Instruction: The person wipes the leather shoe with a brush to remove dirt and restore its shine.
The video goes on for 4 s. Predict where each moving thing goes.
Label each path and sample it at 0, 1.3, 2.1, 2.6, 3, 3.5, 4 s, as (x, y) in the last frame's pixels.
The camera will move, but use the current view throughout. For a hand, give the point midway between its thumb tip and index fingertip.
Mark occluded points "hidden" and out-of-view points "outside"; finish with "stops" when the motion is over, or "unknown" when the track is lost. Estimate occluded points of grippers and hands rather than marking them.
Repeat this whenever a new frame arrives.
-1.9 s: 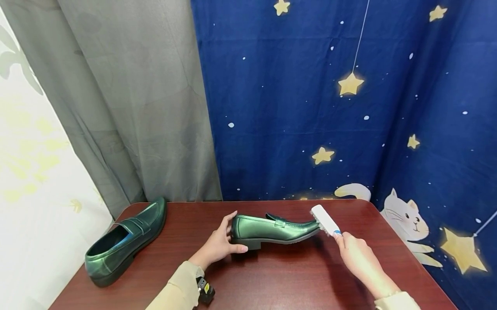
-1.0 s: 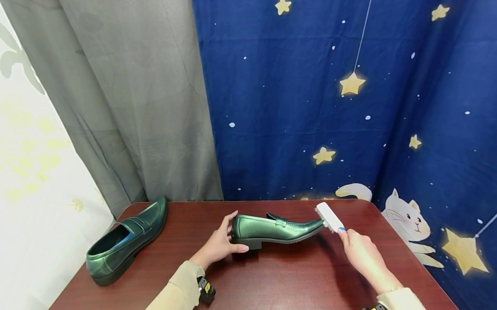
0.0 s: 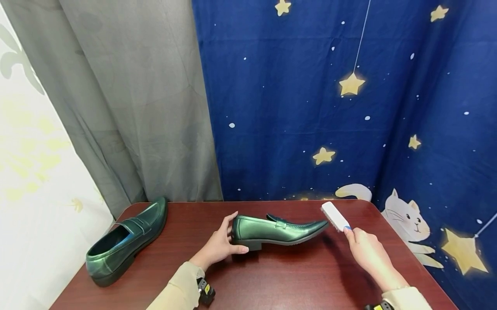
white shoe brush: (340, 221) (335, 224) (333, 225) (329, 228) (325, 228) (321, 229) (315, 231)
right hand: (346, 237) (339, 239) (338, 242) (335, 244) (331, 246) (327, 247) (320, 249)

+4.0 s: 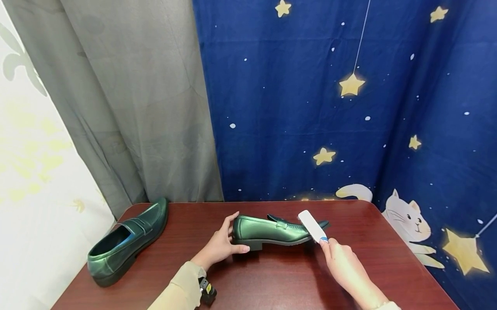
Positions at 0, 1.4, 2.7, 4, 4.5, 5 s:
white shoe brush: (315, 231) (291, 232) (268, 233) (247, 235) stops
right hand: (321, 249) (297, 251) (272, 251) (251, 252) stops

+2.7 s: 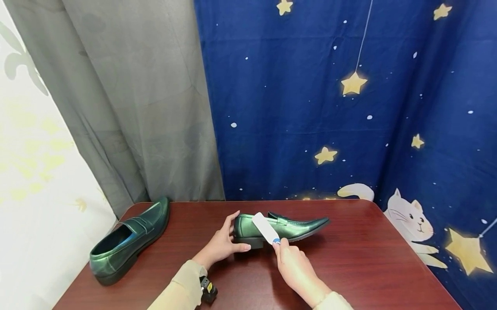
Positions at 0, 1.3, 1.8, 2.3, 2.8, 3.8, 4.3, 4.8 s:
white shoe brush: (269, 232) (248, 234) (246, 232) (248, 233) (252, 234) (263, 235) (272, 236) (280, 236)
right hand: (273, 250) (252, 251) (250, 249) (252, 250) (256, 252) (268, 253) (278, 253) (286, 255)

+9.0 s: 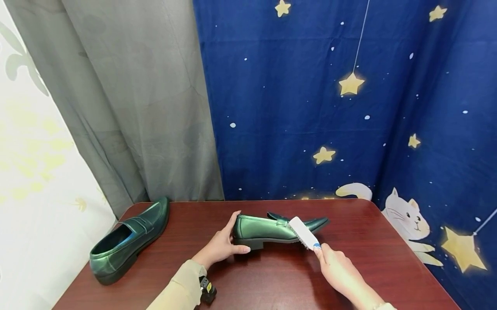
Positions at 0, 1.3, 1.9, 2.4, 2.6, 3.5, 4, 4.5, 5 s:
white shoe brush: (308, 237) (327, 233) (334, 229) (337, 227) (338, 227) (332, 231) (329, 233) (322, 235) (317, 236)
right hand: (315, 256) (333, 251) (341, 248) (343, 245) (344, 245) (337, 249) (333, 252) (327, 255) (321, 256)

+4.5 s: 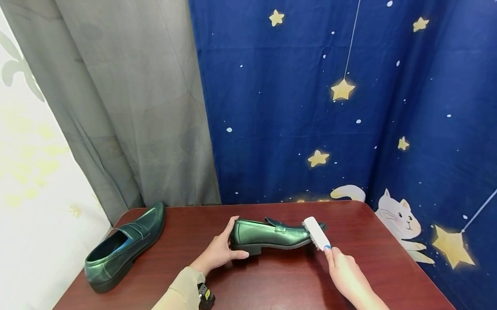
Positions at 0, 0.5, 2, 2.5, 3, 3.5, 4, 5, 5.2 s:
white shoe brush: (319, 237) (314, 238) (289, 236) (280, 235) (268, 235) (254, 232) (246, 235) stops
right hand: (324, 256) (318, 258) (292, 256) (284, 254) (272, 252) (259, 249) (249, 252) stops

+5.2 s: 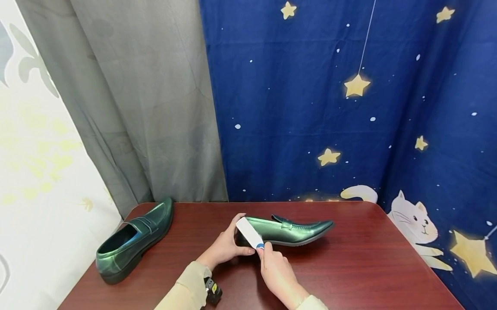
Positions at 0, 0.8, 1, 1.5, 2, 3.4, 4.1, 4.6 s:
green leather loafer: (283, 232) (282, 231) (282, 231) (282, 230) (282, 232) (282, 234) (283, 239) (284, 244)
white shoe brush: (253, 236) (269, 236) (273, 237) (283, 237) (291, 240) (321, 246) (334, 250) (344, 248)
right hand: (257, 254) (274, 254) (278, 255) (289, 257) (298, 258) (328, 266) (340, 270) (349, 268)

